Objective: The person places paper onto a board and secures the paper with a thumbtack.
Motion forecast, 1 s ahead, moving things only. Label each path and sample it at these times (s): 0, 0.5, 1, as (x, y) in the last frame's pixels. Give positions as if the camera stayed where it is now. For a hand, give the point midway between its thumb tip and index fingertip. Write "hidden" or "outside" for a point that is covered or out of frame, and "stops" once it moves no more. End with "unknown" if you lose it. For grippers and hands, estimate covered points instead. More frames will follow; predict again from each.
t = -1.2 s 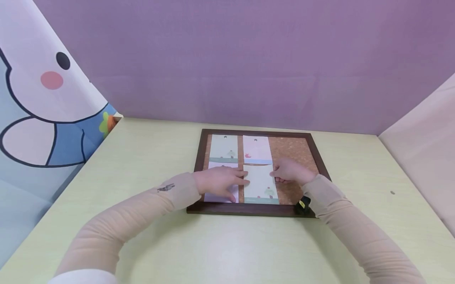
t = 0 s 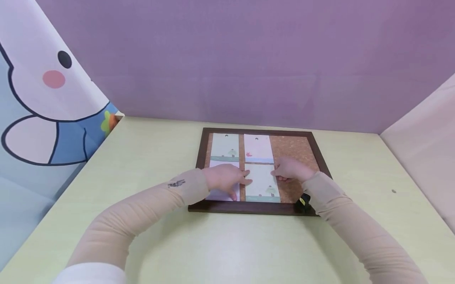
right hand: (274, 175) (276, 175) (293, 168)

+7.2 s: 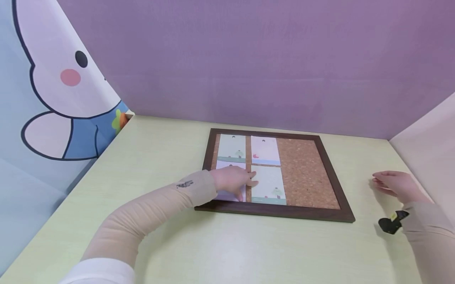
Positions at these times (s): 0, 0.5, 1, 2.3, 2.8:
small metal thumbtack: hidden (359, 167) (341, 161) (293, 162) (275, 164)

